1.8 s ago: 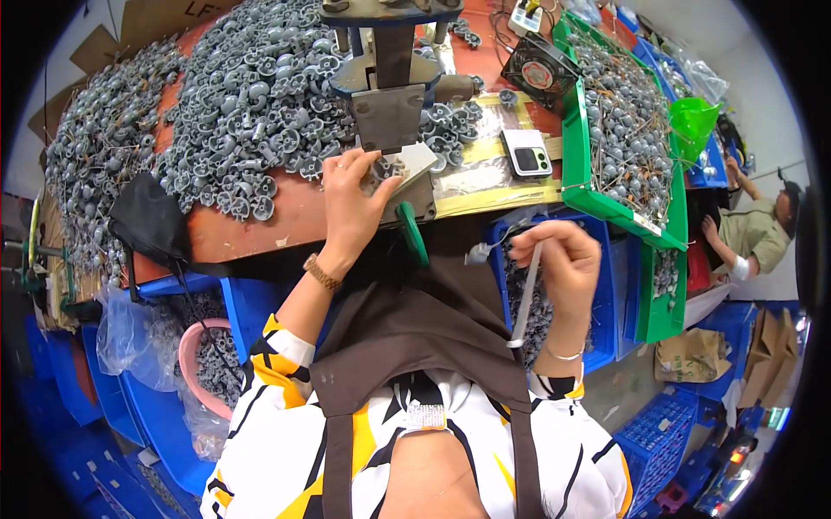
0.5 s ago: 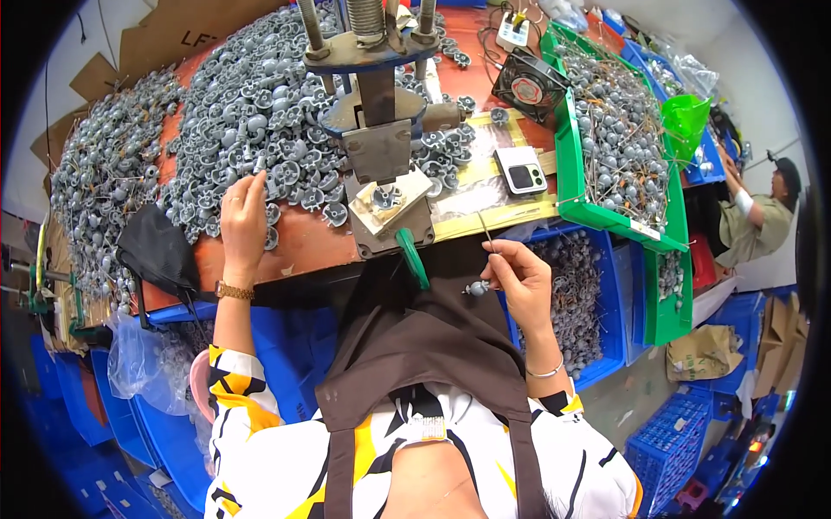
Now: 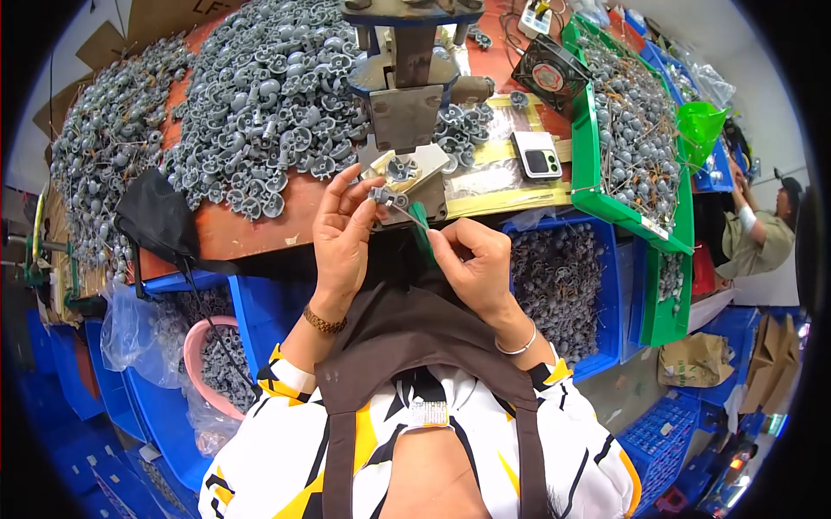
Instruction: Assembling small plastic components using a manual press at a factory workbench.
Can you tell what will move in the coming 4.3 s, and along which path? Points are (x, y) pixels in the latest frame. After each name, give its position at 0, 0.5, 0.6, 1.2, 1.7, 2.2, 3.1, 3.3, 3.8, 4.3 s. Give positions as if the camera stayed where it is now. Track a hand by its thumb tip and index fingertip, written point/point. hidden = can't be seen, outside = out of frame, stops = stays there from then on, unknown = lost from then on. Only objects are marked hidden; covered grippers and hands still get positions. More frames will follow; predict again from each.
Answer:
press lever with red knob: (460, 54) (460, 54) (460, 54) (460, 54) (460, 54) (483, 65) (539, 95) (445, 25) stops
wire stem with grey ball: (418, 221) (430, 235) (438, 247) (430, 226) (400, 176) (404, 170) (403, 173) (402, 168) (411, 171) (410, 180)
small grey plastic piece: (380, 195) (425, 232) (424, 230) (418, 222) (399, 173) (403, 168) (403, 171) (402, 168) (410, 168) (410, 179)
left hand: (371, 202)/(360, 167) (417, 244)/(425, 223) (429, 259)/(444, 241) (402, 236)/(394, 207) (391, 184)/(386, 169) (395, 185)/(393, 172) stops
right hand: (434, 234)/(444, 244) (437, 231)/(436, 244) (448, 232)/(438, 242) (435, 229)/(437, 222) (406, 189)/(414, 188) (493, 36)/(478, 34) (579, 104)/(603, 74) (487, 121)/(494, 112) (411, 187)/(423, 195) (417, 189)/(424, 206)

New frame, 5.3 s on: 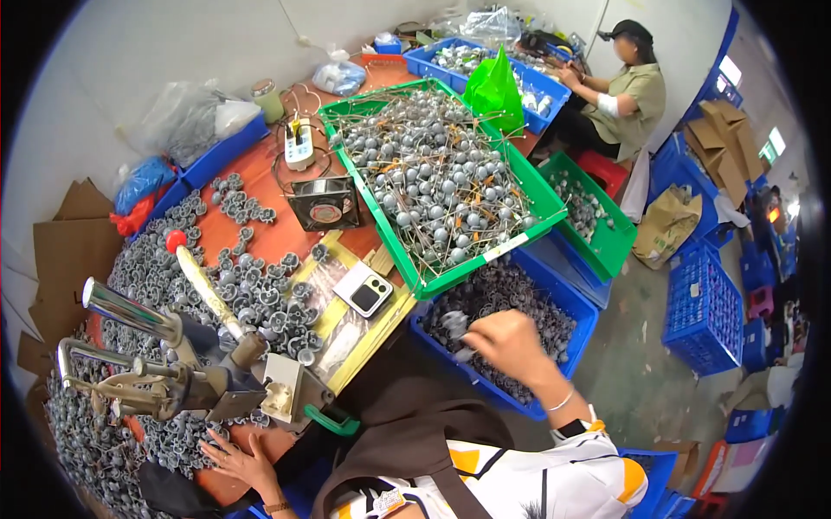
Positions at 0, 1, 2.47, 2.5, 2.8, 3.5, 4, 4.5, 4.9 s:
wire stem with grey ball: hidden hidden (465, 377) (468, 379) (436, 424) (423, 447) (399, 450) (371, 411) (364, 410)
grey plastic cap: hidden hidden hidden hidden (203, 423) (275, 390) stops
left hand: (248, 434)/(210, 431) (243, 432)/(212, 432) (219, 395)/(199, 397) (219, 391)/(200, 394) (208, 411)/(201, 404) (288, 382)/(267, 368) (217, 411)/(204, 406) (217, 408)/(210, 400) (224, 424)/(215, 420)
right hand: (469, 332)/(479, 333) (443, 155)/(452, 175) (526, 366)/(502, 351) (508, 370)/(487, 355) (444, 399)/(439, 400) (419, 431)/(422, 438) (386, 443)/(382, 448) (375, 419)/(377, 428) (371, 417)/(374, 425)

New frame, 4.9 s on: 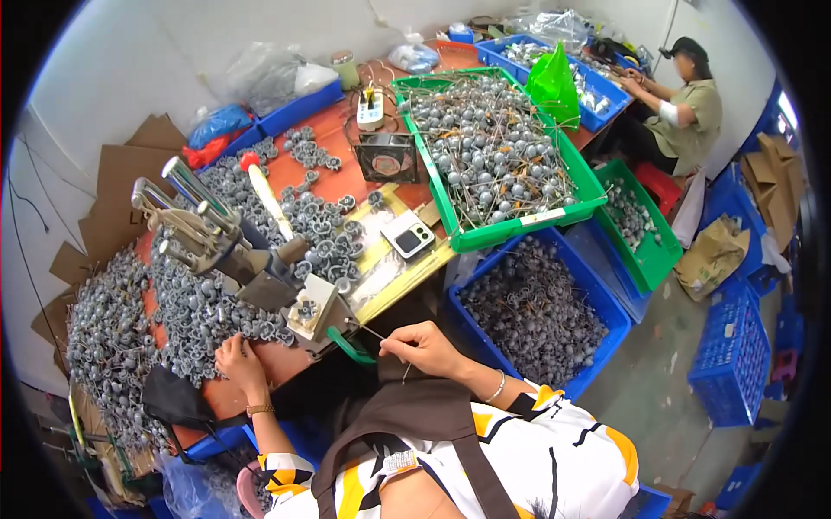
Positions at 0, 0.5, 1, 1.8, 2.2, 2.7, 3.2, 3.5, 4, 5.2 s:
press lever with red knob: (269, 201) (269, 201) (269, 201) (269, 201) (269, 201) (269, 201) (302, 219) (284, 182) (320, 170) (277, 200)
wire stem with grey ball: (382, 339) (379, 318) (336, 337) (327, 340) (350, 336) (316, 324) (341, 328) (342, 329) (344, 326) hidden
small grey plastic piece: (243, 346) (237, 343) (304, 351) (320, 341) (339, 316) (300, 317) (307, 311) (308, 311) (304, 316) hidden
left hand: (248, 342)/(240, 335) (242, 337)/(234, 330) (303, 352)/(299, 347) (323, 350)/(319, 335) (277, 347)/(266, 336) (305, 327)/(298, 319) (310, 323)/(304, 313) (310, 322)/(305, 315) (293, 340)/(281, 329) (240, 310)/(231, 307)
right hand: (387, 345)/(387, 357) (389, 329)/(380, 327) (351, 341)/(365, 344) (334, 339)/(344, 349) (340, 307)/(342, 307) (319, 318)/(324, 315) (308, 212)/(303, 214) (281, 202)/(285, 194) (319, 236)/(324, 227) (508, 170)/(511, 173)

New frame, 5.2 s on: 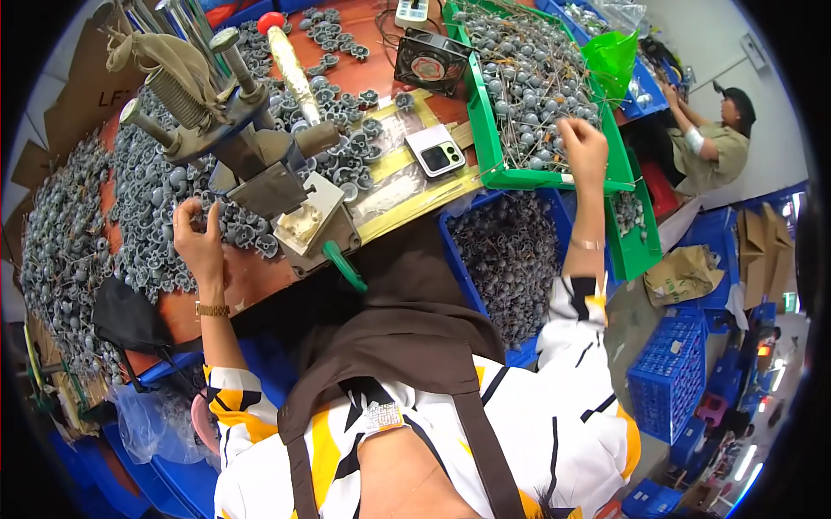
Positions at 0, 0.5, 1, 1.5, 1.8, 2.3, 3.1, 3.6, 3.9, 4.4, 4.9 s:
press lever with red knob: (293, 75) (293, 75) (293, 75) hidden hidden hidden hidden hidden hidden hidden (408, 141)
wire stem with grey ball: hidden hidden (550, 117) (637, 80) (478, 187) (307, 248) (321, 253) (314, 254) (301, 238) (305, 221) (303, 224)
grey plastic cap: (199, 221) (269, 241) (304, 215) stops
small grey plastic piece: hidden hidden hidden hidden (182, 214) (274, 233) (318, 250) (321, 252) (296, 240) (300, 222) (296, 226)
left hand: (214, 208)/(203, 205) (291, 229)/(272, 224) (308, 230)/(299, 212) (195, 224)/(181, 215) (189, 217)/(183, 206) (273, 244)/(275, 229) (318, 260)/(323, 241) (288, 257)/(274, 239) (305, 252)/(296, 241) (302, 235)/(298, 223) unknown
right hand: (563, 123)/(562, 126) (541, 106)/(554, 114) (555, 104)/(563, 110) (672, 53)/(662, 48) (565, 108)/(553, 102) (345, 253)/(354, 255) (343, 251)/(337, 254) (340, 239)/(339, 234) (315, 241)/(319, 235) (335, 180)/(339, 178) (330, 182)/(329, 150)

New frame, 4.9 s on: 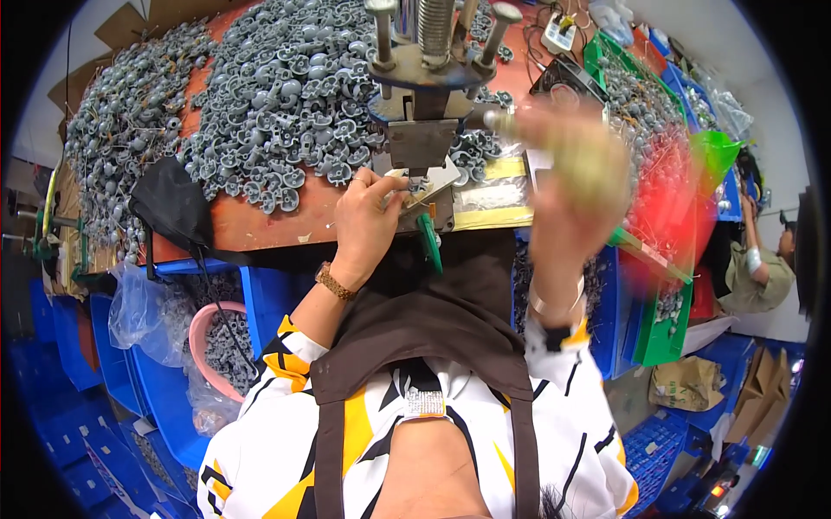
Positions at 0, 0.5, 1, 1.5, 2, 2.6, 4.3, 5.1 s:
press lever with red knob: (584, 162) (472, 46) stops
wire stem with grey ball: (415, 186) (412, 188) (472, 244) hidden hidden hidden hidden hidden
wire stem with grey ball: hidden hidden hidden hidden hidden (613, 221) (439, 232) (437, 235)
grey plastic cap: (416, 183) (416, 184) (473, 240) hidden hidden hidden hidden hidden
small grey plastic piece: (408, 186) (404, 188) (471, 248) hidden hidden hidden hidden hidden
grey plastic cap: hidden hidden hidden (323, 164) (375, 187) (409, 183) stops
small grey plastic piece: hidden hidden hidden hidden hidden hidden (444, 228) (427, 239)
right hand: (519, 164)/(522, 135) (464, 178)/(474, 171) (484, 250)/(491, 256) (657, 252)/(655, 253) (669, 147)/(663, 162) (685, 196)/(666, 202) (447, 236)/(448, 244) (428, 247)/(427, 234)

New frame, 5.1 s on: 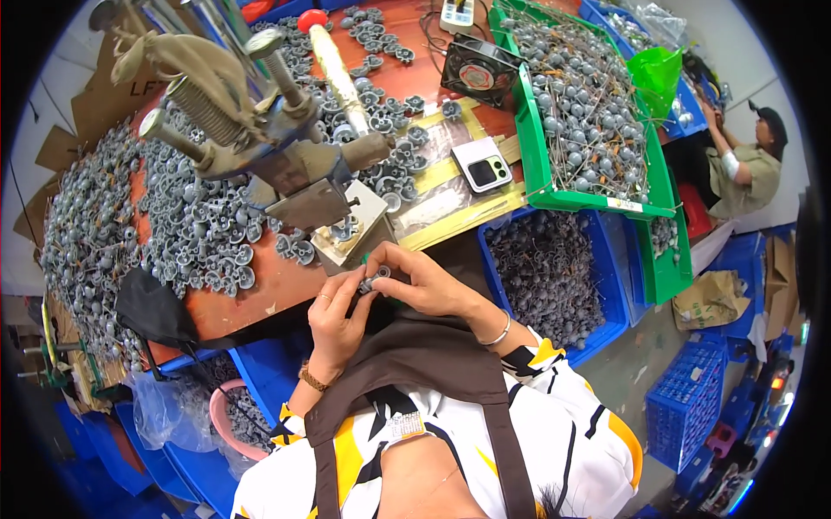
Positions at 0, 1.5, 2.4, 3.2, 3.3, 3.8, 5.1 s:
press lever with red knob: (338, 78) (338, 78) (338, 78) (409, 286) (394, 307) (332, 73) (332, 73)
wire stem with grey ball: (377, 276) (360, 240) (384, 263) (379, 263) (378, 264) (375, 263) hidden
small grey plastic piece: (367, 284) (337, 233) (340, 231) (339, 237) (338, 238) (329, 242) hidden
left hand: (373, 293)/(364, 270) (337, 246)/(332, 234) (339, 243)/(333, 230) (345, 239)/(337, 226) (345, 253)/(333, 234) (259, 280)/(233, 278) (239, 276)/(238, 258)
right hand: (377, 287)/(373, 274) (376, 255)/(380, 244) (456, 126)/(447, 169) (421, 375)/(442, 373) (455, 379)/(491, 367) (385, 185)/(400, 150) (576, 114)/(575, 123)

